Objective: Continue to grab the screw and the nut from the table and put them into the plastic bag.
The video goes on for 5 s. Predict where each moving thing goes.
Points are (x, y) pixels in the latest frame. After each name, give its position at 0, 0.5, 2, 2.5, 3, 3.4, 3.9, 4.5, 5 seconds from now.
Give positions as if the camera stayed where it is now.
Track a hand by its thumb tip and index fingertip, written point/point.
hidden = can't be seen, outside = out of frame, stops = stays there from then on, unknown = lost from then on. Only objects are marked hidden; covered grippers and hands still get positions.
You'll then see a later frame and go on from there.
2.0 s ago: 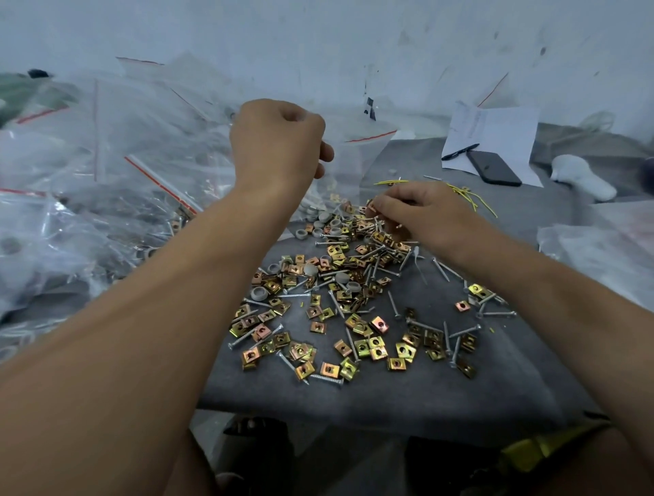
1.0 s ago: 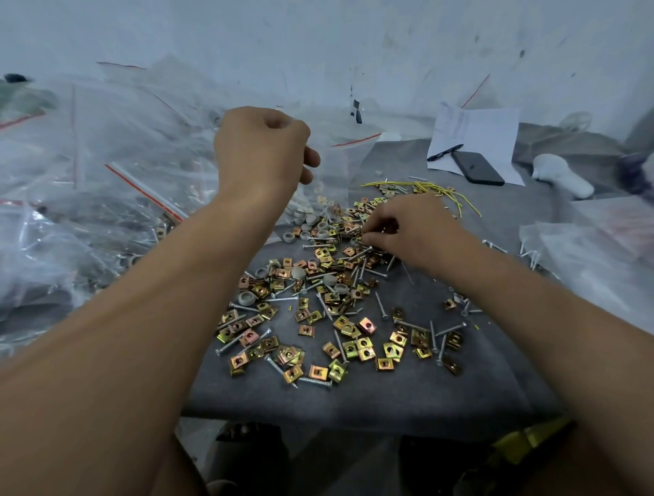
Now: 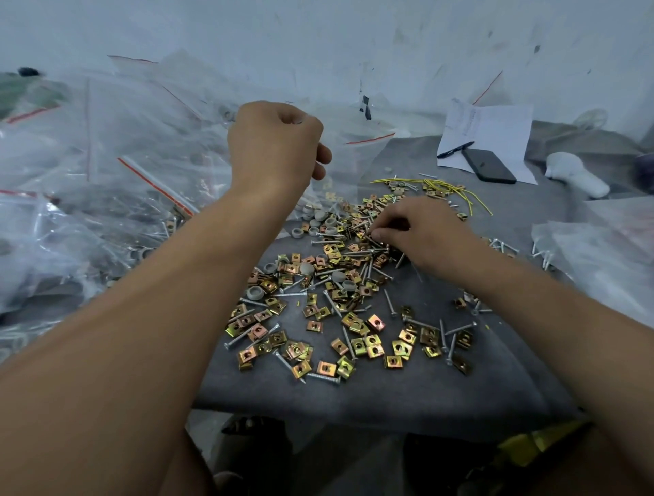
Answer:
clear zip bag with red stripe: (332, 178) (331, 179) (342, 174) (366, 174) (368, 178) (366, 183) (341, 179) stops
brass clip nut: hidden (364, 230) (401, 146) (389, 153) (390, 160) (372, 170) (352, 182) (349, 184) hidden
brass clip nut: hidden hidden hidden hidden hidden hidden hidden (384, 242) (392, 200)
left hand: (303, 138)/(316, 150) (304, 138)/(319, 149) (314, 134)/(335, 141) (351, 135)/(366, 141) (353, 145)/(370, 149) (351, 141)/(365, 152) (315, 133)/(329, 139) (316, 135)/(331, 142) (315, 135)/(334, 144)
right hand: (373, 229)/(370, 229) (367, 228)/(363, 225) (403, 164)/(400, 143) (396, 160)/(391, 142) (394, 158)/(392, 145) (389, 151)/(392, 140) (392, 243)/(381, 237) (382, 244)/(380, 235) (405, 212)/(396, 195)

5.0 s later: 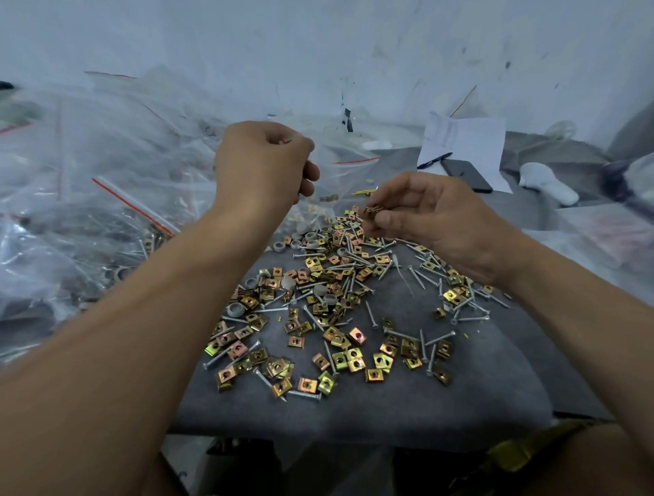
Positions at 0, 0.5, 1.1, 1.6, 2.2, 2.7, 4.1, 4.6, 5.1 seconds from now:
clear zip bag with red stripe: (321, 194) (340, 191) (339, 184) (318, 189) (320, 192) (336, 188) (300, 187) (299, 189) (313, 194)
brass clip nut: (370, 213) (380, 166) (395, 154) (319, 205) (318, 208) hidden hidden hidden hidden
brass clip nut: hidden hidden hidden hidden (377, 261) (388, 181) hidden hidden hidden
left hand: (293, 150)/(312, 159) (322, 153)/(339, 160) (309, 144)/(328, 150) (288, 141)/(310, 145) (289, 148)/(310, 153) (309, 157)/(328, 163) (274, 137)/(286, 146) (269, 147)/(272, 160) (283, 150)/(290, 164)
right hand: (383, 224)/(374, 208) (387, 174)/(384, 160) (397, 165)/(403, 151) (403, 229)/(406, 235) (379, 266)/(375, 257) (389, 194)/(395, 179) (322, 288)/(313, 280) (322, 273)/(323, 264) (330, 300)/(328, 290)

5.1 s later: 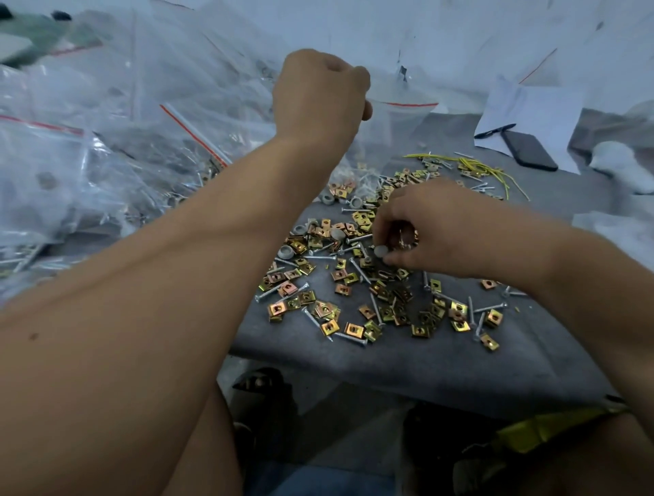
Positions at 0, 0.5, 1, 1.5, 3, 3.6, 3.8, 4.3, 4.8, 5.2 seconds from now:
clear zip bag with red stripe: (373, 145) (372, 144) (370, 143) (368, 139) (389, 156) (372, 150) (353, 145) (337, 150) (338, 157) (334, 149)
grey plastic cap: (286, 252) (286, 252) (286, 252) (286, 252) (286, 252) (286, 252) (286, 252) (285, 231) (275, 232) (289, 240)
left hand: (349, 92)/(354, 109) (347, 95)/(348, 109) (345, 95)/(346, 112) (344, 93)/(342, 112) (403, 107)/(424, 110) (364, 97)/(373, 110) (338, 91)/(345, 101) (319, 93)/(331, 105) (320, 106)/(331, 115) (312, 97)/(326, 109)
right hand: (377, 256)/(376, 246) (340, 234)/(343, 223) (330, 236)/(326, 224) (332, 232)/(321, 222) (420, 127)/(426, 113) (413, 108)/(417, 96) (306, 241)/(307, 231) (300, 237)/(287, 230) (300, 242)/(281, 231) (312, 228)/(288, 222)

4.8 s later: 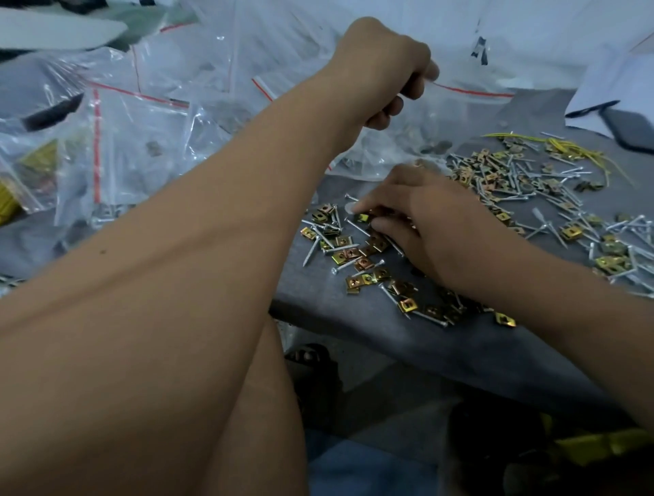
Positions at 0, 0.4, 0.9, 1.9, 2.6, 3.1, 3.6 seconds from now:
clear zip bag with red stripe: (421, 133) (418, 124) (396, 102) (400, 103) (393, 102) (412, 112) (419, 121)
grey plastic cap: (352, 208) (365, 216) hidden hidden hidden hidden hidden
left hand: (409, 76)/(418, 87) (402, 66)/(414, 80) (377, 28)/(390, 33) (382, 29)/(399, 31) (374, 36)/(392, 37) (396, 42)/(413, 42) (406, 46)/(430, 50)
right hand: (376, 219)/(357, 207) (391, 206)/(365, 199) (403, 218)/(406, 209) (422, 149)/(422, 149) (387, 198)/(372, 186) (395, 203)/(415, 195) (532, 128)/(539, 118)

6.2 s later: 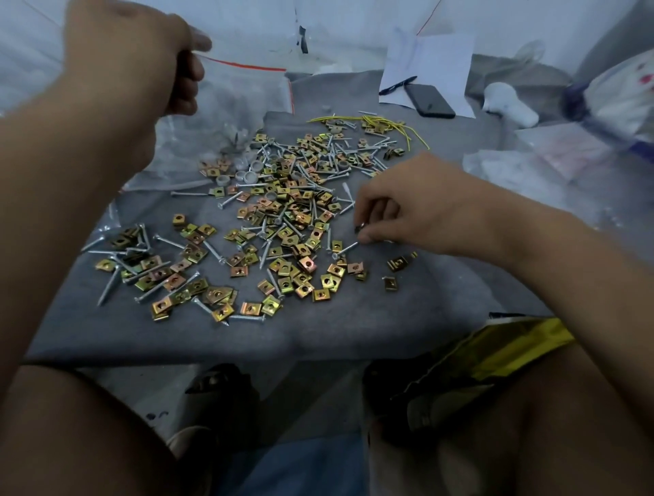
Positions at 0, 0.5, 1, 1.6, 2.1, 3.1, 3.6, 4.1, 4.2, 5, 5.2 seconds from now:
clear zip bag with red stripe: hidden hidden (223, 125) (232, 126) (264, 119) (236, 120) (244, 123) stops
small bunch of silver screws: (360, 228) (368, 232) (385, 169) (349, 198) (330, 74) hidden hidden hidden hidden hidden hidden
small bunch of silver screws: hidden hidden hidden hidden hidden (360, 197) (346, 183) hidden hidden hidden (334, 172)
right hand: (358, 239)/(357, 227) (375, 236)/(377, 234) (382, 173)/(385, 174) (355, 201)/(351, 196) (332, 93)/(329, 86) (355, 207)/(367, 199) (349, 185)/(357, 193) (325, 181)/(325, 184) (326, 180)/(330, 183) (327, 193)/(351, 205) (332, 172)/(347, 188)

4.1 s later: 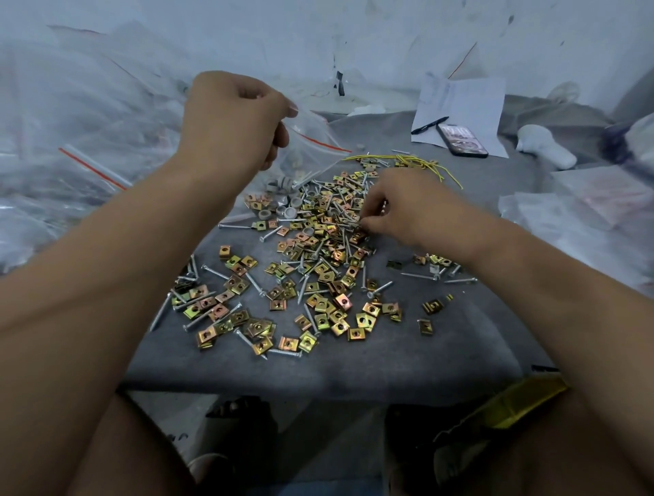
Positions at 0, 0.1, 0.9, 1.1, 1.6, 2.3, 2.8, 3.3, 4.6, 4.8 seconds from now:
clear zip bag with red stripe: (290, 167) (290, 166) (289, 166) (291, 167) (292, 165) (282, 159) (283, 158) (287, 161) (318, 165) (305, 160)
small bunch of silver screws: hidden hidden hidden (370, 212) (390, 176) (382, 187) (377, 195) (381, 174) (370, 115) (338, 119)
left hand: (273, 109)/(294, 117) (275, 110)/(296, 119) (271, 109)/(291, 119) (275, 109)/(293, 120) (277, 108)/(297, 116) (258, 100)/(279, 109) (260, 104)/(283, 110) (269, 106)/(292, 112) (307, 107)/(334, 113) (300, 107)/(332, 108)
right hand: (360, 219)/(360, 221) (361, 218)/(364, 221) (362, 231)/(384, 242) (368, 212)/(382, 227) (391, 171)/(390, 180) (365, 232)/(380, 241) (371, 201)/(375, 212) (382, 184)/(384, 185) (367, 127)/(368, 125) (334, 133)/(340, 135)

